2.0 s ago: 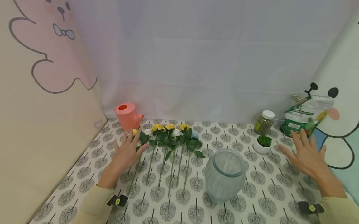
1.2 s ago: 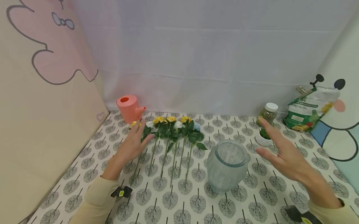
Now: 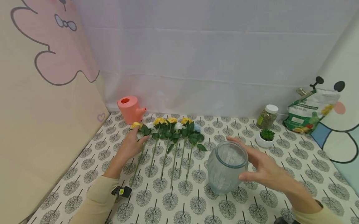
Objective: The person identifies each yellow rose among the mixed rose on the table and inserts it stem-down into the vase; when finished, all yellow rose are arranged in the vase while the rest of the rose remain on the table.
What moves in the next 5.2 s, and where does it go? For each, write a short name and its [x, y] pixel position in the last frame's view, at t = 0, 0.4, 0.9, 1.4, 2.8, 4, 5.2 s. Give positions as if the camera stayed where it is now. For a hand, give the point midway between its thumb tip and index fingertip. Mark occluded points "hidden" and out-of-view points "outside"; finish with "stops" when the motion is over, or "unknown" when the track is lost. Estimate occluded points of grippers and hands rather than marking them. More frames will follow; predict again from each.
yellow rose: [136, 126] [137, 125] [136, 126] [135, 126] [133, 114] [164, 85] [201, 83]
left hand: [142, 130] [138, 132] [132, 136] [128, 137] [132, 126] [169, 104] [207, 103]

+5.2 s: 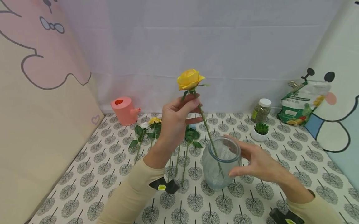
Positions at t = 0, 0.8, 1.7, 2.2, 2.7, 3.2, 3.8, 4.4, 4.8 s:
yellow rose: [190, 80] [216, 107] [223, 117] [230, 115] stops
left hand: [197, 99] [217, 119] [223, 128] [220, 132] [189, 130] [154, 117] [150, 132] [153, 133] [153, 133]

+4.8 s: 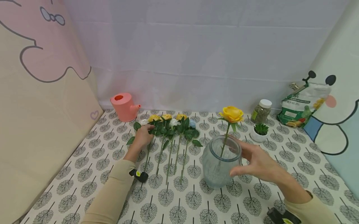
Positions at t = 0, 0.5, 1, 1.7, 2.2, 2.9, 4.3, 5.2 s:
yellow rose: [154, 118] [156, 113] [153, 109] [146, 101] [145, 96] [142, 91] [161, 114] [201, 111]
left hand: [153, 131] [154, 127] [154, 121] [152, 110] [152, 109] [152, 106] [174, 122] [207, 126]

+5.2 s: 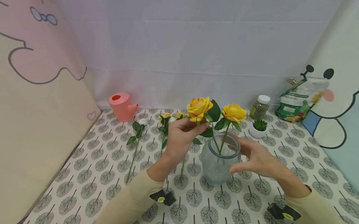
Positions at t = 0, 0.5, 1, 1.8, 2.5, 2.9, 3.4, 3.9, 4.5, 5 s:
yellow rose: [199, 109] [214, 114] stops
yellow rose: [165, 116] [165, 116] [165, 116] [165, 116] [165, 116] [165, 116] [165, 115] [163, 113] [155, 101] [155, 94]
left hand: [206, 125] [214, 128] [215, 128] [188, 112] [162, 113] [162, 122] [165, 124] [162, 122] [154, 112] [157, 104]

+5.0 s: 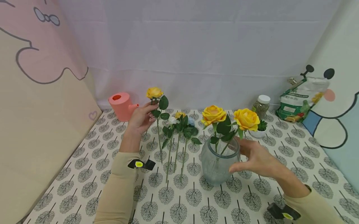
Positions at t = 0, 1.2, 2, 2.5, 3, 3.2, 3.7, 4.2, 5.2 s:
yellow rose: [154, 93] [120, 83] [121, 88] [140, 96] [165, 100] [171, 102] [177, 100] [180, 101] [204, 113]
left hand: [157, 104] [136, 95] [143, 98] [158, 104] [177, 111] [182, 112] [187, 113] [190, 114] [207, 124]

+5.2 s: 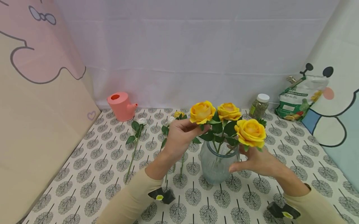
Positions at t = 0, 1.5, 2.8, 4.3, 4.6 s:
yellow rose: [203, 113] [210, 116] stops
yellow rose: [179, 114] hidden [179, 115] [174, 98] [173, 95]
left hand: [206, 124] [188, 112] [179, 132] [174, 117] [175, 112]

